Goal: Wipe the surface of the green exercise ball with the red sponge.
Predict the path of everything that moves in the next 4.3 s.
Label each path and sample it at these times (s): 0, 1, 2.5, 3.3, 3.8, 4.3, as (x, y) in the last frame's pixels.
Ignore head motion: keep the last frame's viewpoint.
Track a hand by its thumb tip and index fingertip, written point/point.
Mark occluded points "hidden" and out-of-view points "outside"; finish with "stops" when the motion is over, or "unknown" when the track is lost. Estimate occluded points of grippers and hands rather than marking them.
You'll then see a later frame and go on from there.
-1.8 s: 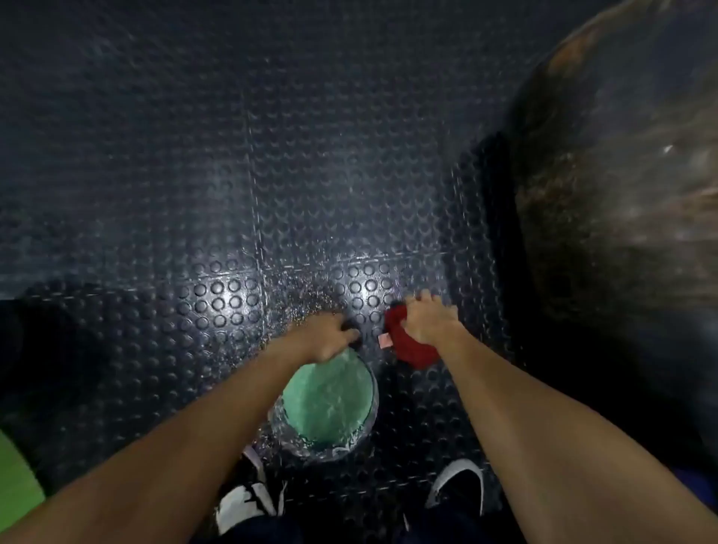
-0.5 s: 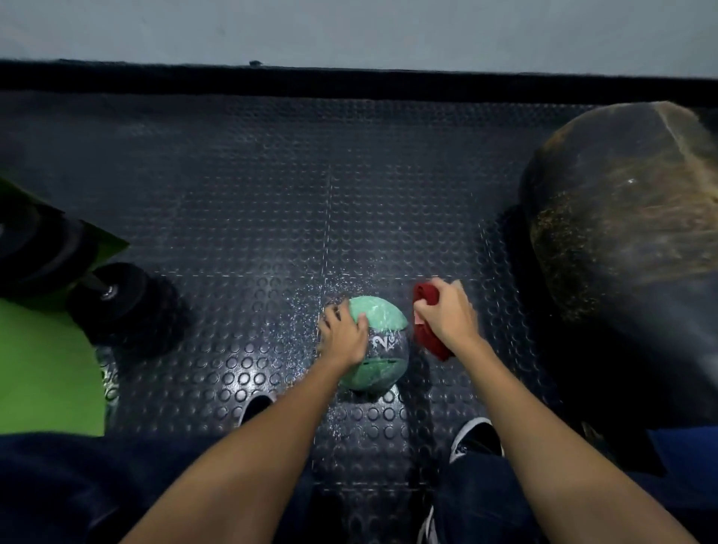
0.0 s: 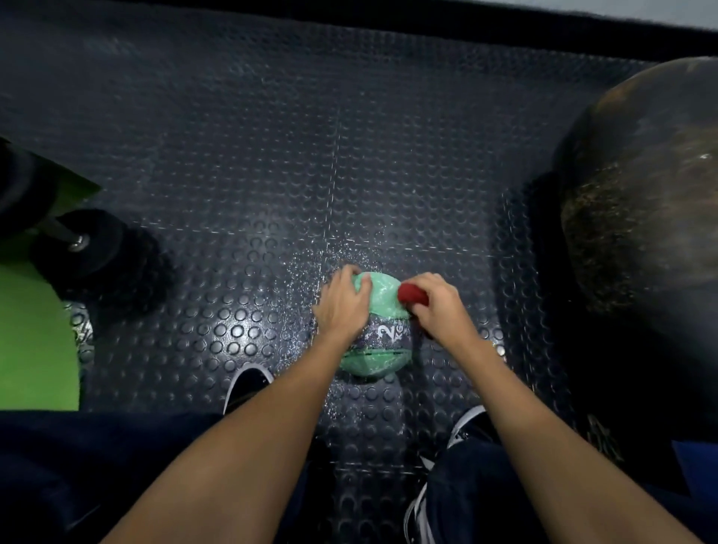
green and black medicine ball: (372, 325) (362, 326) (356, 335) (354, 338) (353, 340) (346, 344)
red sponge cloth: (417, 303) (407, 307) (400, 309) (392, 316) (392, 318) (399, 336)
left hand: (369, 274)/(362, 275) (357, 273)/(350, 273) (346, 284)/(340, 281) (348, 290)/(343, 285) (344, 290)/(340, 286) (361, 296)/(352, 288)
right hand: (413, 304)/(401, 286) (410, 318)/(397, 289) (402, 320)/(383, 296) (398, 331)/(374, 310) (397, 333)/(376, 313) (399, 334)/(387, 316)

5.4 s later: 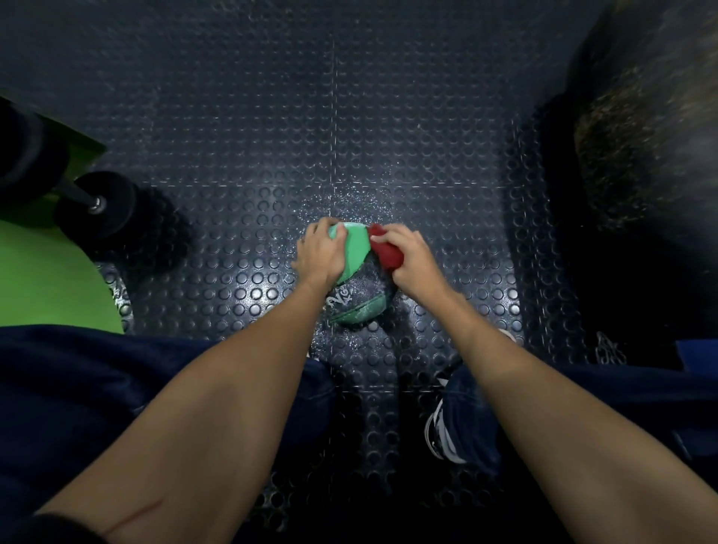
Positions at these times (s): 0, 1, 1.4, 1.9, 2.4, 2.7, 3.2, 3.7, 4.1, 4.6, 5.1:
red sponge cloth: (388, 250) (404, 255) (403, 251) (390, 237) (389, 233) (372, 233) (378, 243) (390, 244) (398, 244) (377, 243) (395, 244)
left hand: (339, 224)/(336, 226) (366, 224)/(356, 222) (364, 221)/(354, 217) (342, 215)/(334, 216) (339, 219)/(339, 218) (343, 220)/(342, 218) (347, 224)/(345, 221) (348, 226)/(347, 220) (349, 228)/(347, 222) (351, 230)/(346, 230) (352, 236)/(343, 235)
right hand: (396, 266)/(376, 243) (407, 260)/(389, 227) (409, 267)/(385, 234) (397, 254)/(378, 220) (396, 240)/(366, 219) (390, 246)/(360, 230) (392, 257)/(365, 240) (397, 258)/(374, 243) (404, 252)/(383, 235) (386, 254)/(363, 229) (401, 252)/(375, 235)

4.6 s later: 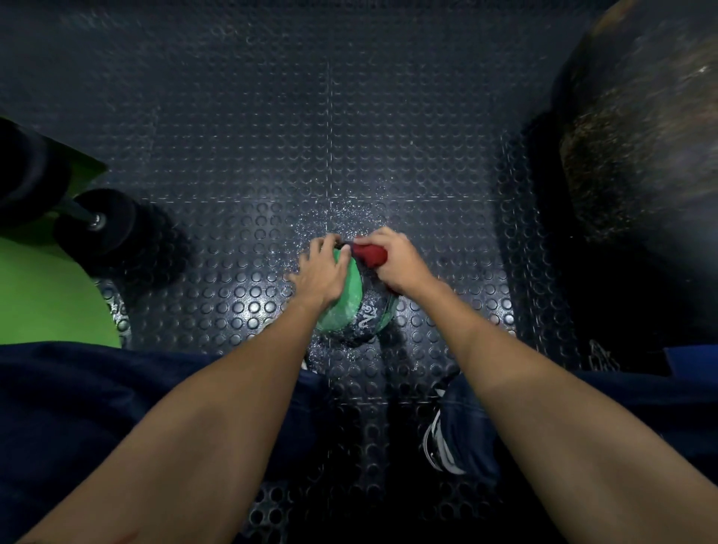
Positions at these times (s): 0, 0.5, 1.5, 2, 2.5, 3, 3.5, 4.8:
green and black medicine ball: (352, 293) (354, 294) (357, 301) (354, 301) (361, 321) (361, 330) (357, 325) (351, 326)
red sponge cloth: (372, 256) (391, 256) (390, 257) (392, 268) (400, 292) (406, 309) (392, 297) (396, 306)
left hand: (347, 243)/(343, 244) (348, 249)/(340, 248) (350, 255)/(337, 259) (345, 254)/(332, 258) (353, 273)/(341, 276) (348, 282)/(337, 284) (342, 275)/(333, 281) (324, 280)/(321, 286)
right hand: (382, 266)/(359, 242) (396, 264)/(371, 248) (393, 266)/(371, 252) (397, 278)/(374, 260) (394, 300)/(383, 277) (399, 318)/(388, 299) (391, 305)/(374, 289) (391, 316)/(380, 294)

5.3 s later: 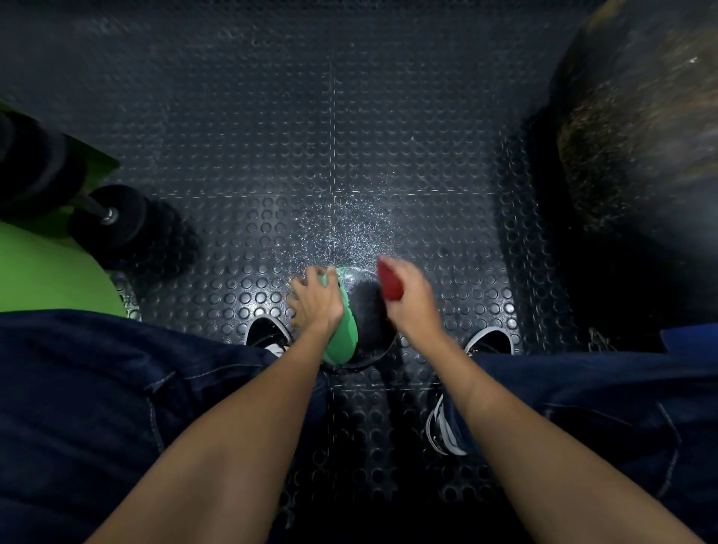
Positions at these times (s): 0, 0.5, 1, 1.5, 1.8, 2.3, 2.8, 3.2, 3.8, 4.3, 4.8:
green and black medicine ball: (353, 317) (349, 316) (351, 316) (352, 315) (354, 315) (357, 321) (357, 332) (355, 327) stops
red sponge cloth: (390, 282) (381, 299) (390, 294) (395, 288) (386, 282) (401, 298) (406, 321) (377, 307) (372, 308) (377, 313) (373, 299)
left hand: (332, 268)/(324, 274) (331, 268)/(325, 270) (325, 267)/(323, 268) (324, 268)/(323, 269) (329, 265)/(326, 270) (332, 271)/(331, 274) (324, 288)/(324, 285) (328, 279)/(331, 283) (335, 274)/(341, 280) (341, 269)/(341, 270) (337, 268)/(342, 271)
right hand: (392, 299)/(382, 259) (387, 314)/(370, 285) (389, 308)/(375, 283) (395, 300)/(374, 277) (393, 298)/(371, 280) (400, 304)/(386, 289) (405, 324)/(393, 300) (377, 316)/(359, 297) (377, 313)/(355, 295) (374, 316)/(356, 305) (375, 302)/(350, 292)

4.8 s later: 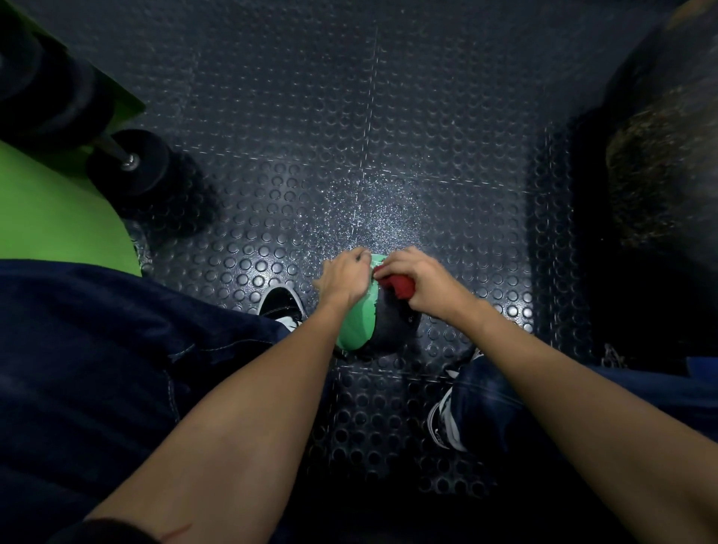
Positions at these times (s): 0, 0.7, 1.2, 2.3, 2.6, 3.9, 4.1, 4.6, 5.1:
red sponge cloth: (399, 285) (394, 287) (393, 280) (404, 301) (407, 298) (409, 294) (413, 274) (405, 281) (407, 290)
left hand: (364, 248)/(366, 252) (365, 251)/(367, 256) (363, 255)/(366, 267) (374, 263)/(372, 263) (362, 263)/(362, 264) (370, 263)/(368, 263) (367, 263)/(364, 260) (364, 262)/(361, 260) (361, 264)/(361, 262)
right hand: (401, 288)/(376, 275) (399, 294)/(380, 283) (399, 285)/(384, 274) (420, 317)/(399, 271) (411, 311)/(395, 276) (415, 306)/(392, 294) (422, 289)/(397, 262) (416, 298)/(390, 271) (414, 304)/(387, 286)

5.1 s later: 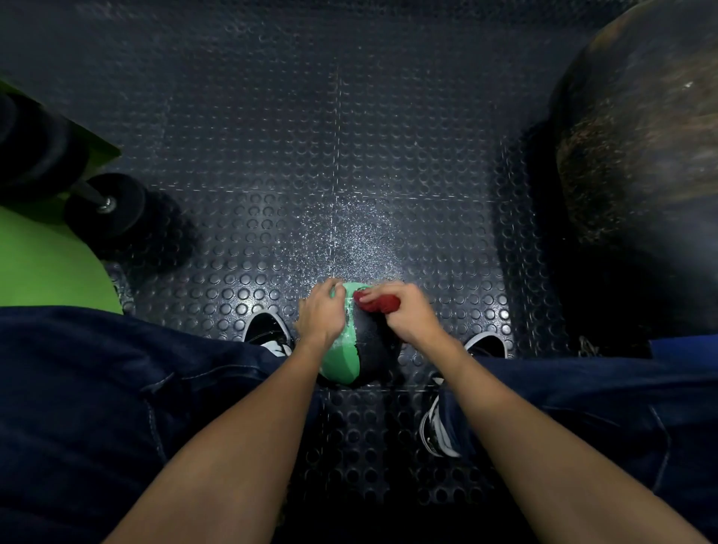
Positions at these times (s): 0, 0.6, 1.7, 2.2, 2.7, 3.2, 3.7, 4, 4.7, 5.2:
red sponge cloth: (383, 303) (405, 306) (384, 307) (391, 308) (407, 308) (400, 294) (397, 286) (371, 292) (392, 288) (390, 297)
left hand: (339, 283)/(339, 281) (348, 295)/(349, 298) (344, 290)/(340, 287) (351, 290)/(345, 287) (338, 286)/(332, 283) (338, 283)/(334, 285) (339, 278)/(335, 284) (337, 279)/(338, 285) (332, 281)/(337, 290) (331, 279)/(333, 285)
right hand: (391, 316)/(363, 301) (408, 318)/(388, 294) (390, 317)/(365, 303) (395, 317)/(372, 306) (403, 312)/(384, 296) (402, 299)/(380, 285) (403, 293)/(377, 281) (380, 303)/(354, 287) (397, 297)/(377, 277) (397, 304)/(379, 284)

